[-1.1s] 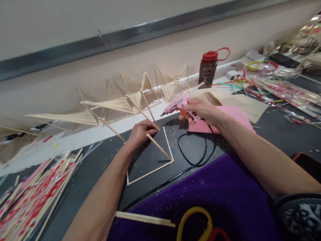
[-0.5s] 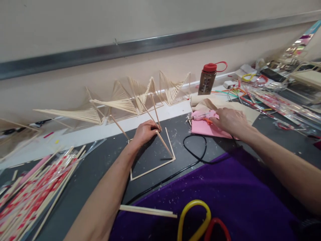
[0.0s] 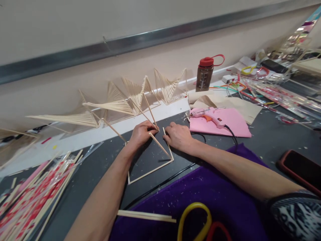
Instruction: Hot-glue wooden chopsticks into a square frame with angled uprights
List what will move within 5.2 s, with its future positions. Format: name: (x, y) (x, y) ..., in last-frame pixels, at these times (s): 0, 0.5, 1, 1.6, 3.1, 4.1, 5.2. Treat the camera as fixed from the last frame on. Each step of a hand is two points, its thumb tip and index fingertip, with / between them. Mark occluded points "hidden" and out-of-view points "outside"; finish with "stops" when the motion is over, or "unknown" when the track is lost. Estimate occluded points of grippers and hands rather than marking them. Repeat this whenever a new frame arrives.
right hand: (164, 135)/(168, 133) (162, 137)/(163, 136) (161, 136)/(162, 135) (161, 136)/(161, 135) (162, 131)/(162, 133) (163, 126)/(162, 125) (163, 129)/(159, 128)

